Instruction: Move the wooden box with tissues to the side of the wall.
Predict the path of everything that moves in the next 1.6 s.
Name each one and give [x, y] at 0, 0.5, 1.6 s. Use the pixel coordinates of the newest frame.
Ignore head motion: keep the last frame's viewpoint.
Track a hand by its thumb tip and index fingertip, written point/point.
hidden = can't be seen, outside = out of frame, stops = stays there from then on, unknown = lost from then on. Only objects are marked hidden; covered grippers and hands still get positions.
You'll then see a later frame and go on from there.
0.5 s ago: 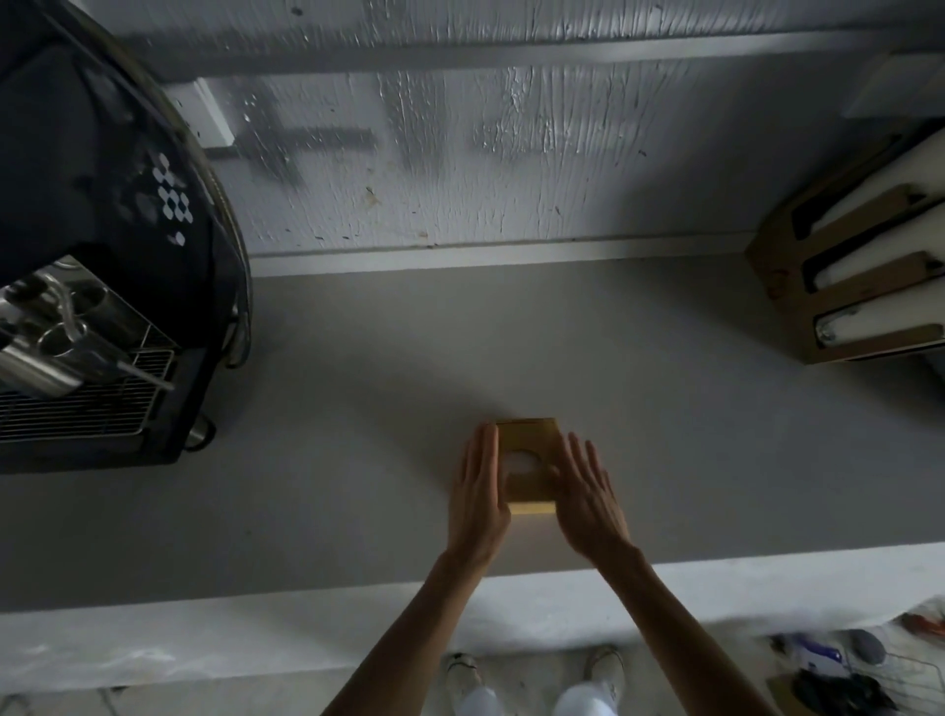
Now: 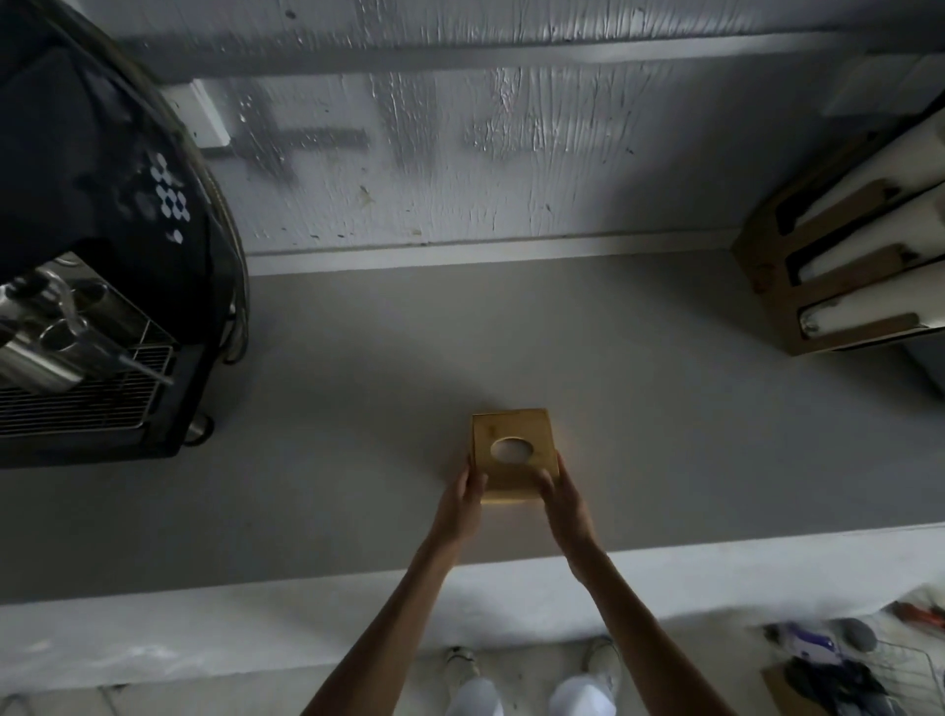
wooden tissue box: [512, 455] [616, 344] [629, 255]
left hand: [490, 468]/[482, 450] [593, 356]/[594, 340] [603, 264]/[612, 248]
right hand: [537, 473]/[542, 449] [647, 355]/[638, 344] [648, 269]/[652, 254]

